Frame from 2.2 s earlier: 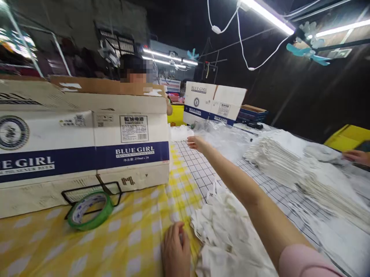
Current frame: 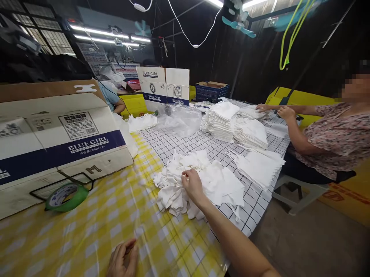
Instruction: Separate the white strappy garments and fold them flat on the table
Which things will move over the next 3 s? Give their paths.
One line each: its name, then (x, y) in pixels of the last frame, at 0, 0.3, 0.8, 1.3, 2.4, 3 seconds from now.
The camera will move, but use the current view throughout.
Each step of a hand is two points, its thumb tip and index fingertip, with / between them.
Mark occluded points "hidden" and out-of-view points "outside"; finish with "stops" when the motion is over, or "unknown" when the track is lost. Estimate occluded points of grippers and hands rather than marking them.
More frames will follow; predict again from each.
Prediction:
white strappy camisole: hidden (185, 185) (191, 188) (193, 197) (153, 221) (144, 236)
left hand: (137, 247)/(135, 242) (136, 248)/(135, 244) (144, 240)/(144, 237) (193, 191)/(198, 198) (143, 202)/(149, 201) (135, 209)/(141, 210)
right hand: (185, 177)/(182, 175) (181, 173)/(181, 175) (195, 203)/(192, 207) (198, 222)/(197, 225) (172, 226)/(169, 220) (155, 228)/(152, 229)

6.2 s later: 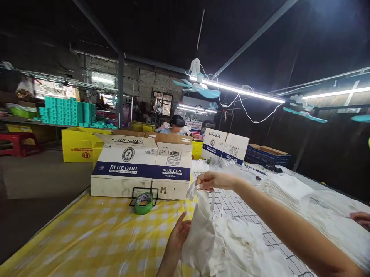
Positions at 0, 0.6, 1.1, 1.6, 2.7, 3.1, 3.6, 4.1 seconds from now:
white strappy camisole: (201, 229) (213, 203) (170, 249) outside outside outside (158, 274) outside
left hand: (186, 224)/(187, 213) (177, 226)/(173, 216) (160, 248)/(164, 244) outside outside outside (94, 256)/(103, 250) (72, 272)/(92, 260)
right hand: (200, 189)/(200, 191) (210, 184)/(209, 186) (207, 203)/(207, 204) unknown

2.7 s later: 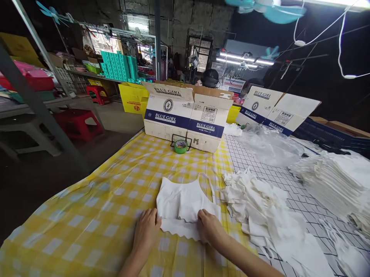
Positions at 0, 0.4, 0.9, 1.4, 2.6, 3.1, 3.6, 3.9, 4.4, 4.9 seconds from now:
white strappy camisole: (184, 206) (190, 196) (193, 181) (219, 209) (188, 188) (189, 192) (189, 192) (188, 191) stops
left hand: (158, 216)/(157, 219) (149, 178)/(152, 172) (153, 159)/(158, 159) (144, 159)/(154, 158) (160, 238)/(161, 233) (157, 234)/(156, 236) (170, 176)/(169, 170) (166, 179)/(163, 171) (169, 176)/(163, 174) (167, 174)/(163, 177)
right hand: (204, 219)/(199, 220) (232, 188)/(226, 191) (237, 183)/(238, 186) (282, 196)/(288, 198) (212, 241)/(213, 242) (216, 256)/(216, 258) (215, 194)/(213, 193) (211, 220)/(213, 225) (212, 212)/(209, 211) (209, 207)/(206, 201)

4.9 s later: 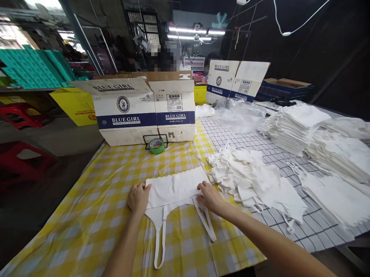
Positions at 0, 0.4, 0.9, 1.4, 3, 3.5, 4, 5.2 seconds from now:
white strappy camisole: (175, 191) (177, 189) (177, 189) (178, 190) hidden (201, 124) (202, 121) (212, 125)
left hand: (149, 184)/(146, 188) (181, 198)/(178, 181) (187, 200)/(187, 193) (189, 194)/(189, 197) unknown
right hand: (201, 197)/(198, 193) (199, 208)/(198, 197) (200, 207)/(198, 201) (199, 210)/(197, 202) unknown

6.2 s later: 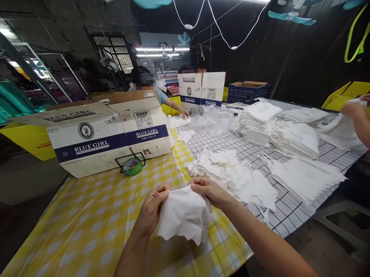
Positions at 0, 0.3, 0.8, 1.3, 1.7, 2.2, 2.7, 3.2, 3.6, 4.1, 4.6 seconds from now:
white strappy camisole: (184, 214) (182, 217) (183, 218) (187, 223) (188, 223) (190, 224) (191, 228) (192, 234) (194, 234) (190, 229) (185, 223)
left hand: (170, 191)/(167, 198) (168, 192)/(165, 199) (169, 196)/(167, 202) (178, 201)/(181, 201) (180, 201)/(178, 205) (181, 200)/(178, 204) (182, 208)/(181, 209) (184, 224)/(191, 223) (189, 228)/(194, 220) (182, 219)/(186, 203) (176, 218)/(177, 196)
right hand: (193, 186)/(192, 188) (188, 189)/(190, 192) (188, 191)/(189, 194) (188, 196)/(187, 198) (191, 197)/(192, 202) (192, 201)/(191, 204) (195, 205)/(195, 210) (196, 211)/(199, 216) (195, 206)/(195, 210) (198, 238)/(201, 252) (196, 208)/(189, 209)

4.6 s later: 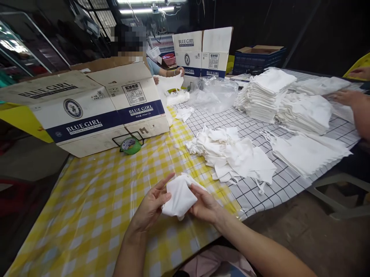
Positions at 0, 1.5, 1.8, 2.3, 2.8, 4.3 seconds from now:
white strappy camisole: (181, 196) (149, 170) (136, 154) (123, 139) (118, 137) (169, 214)
left hand: (171, 192)/(172, 173) (104, 172)/(112, 172) (53, 159)/(64, 163) (23, 144)/(33, 140) (3, 146)/(22, 147) outside/(140, 259)
right hand: (192, 183)/(186, 184) (192, 122)/(196, 128) (188, 103)/(196, 111) (184, 79)/(187, 93) (179, 83)/(185, 93) (216, 215)/(213, 215)

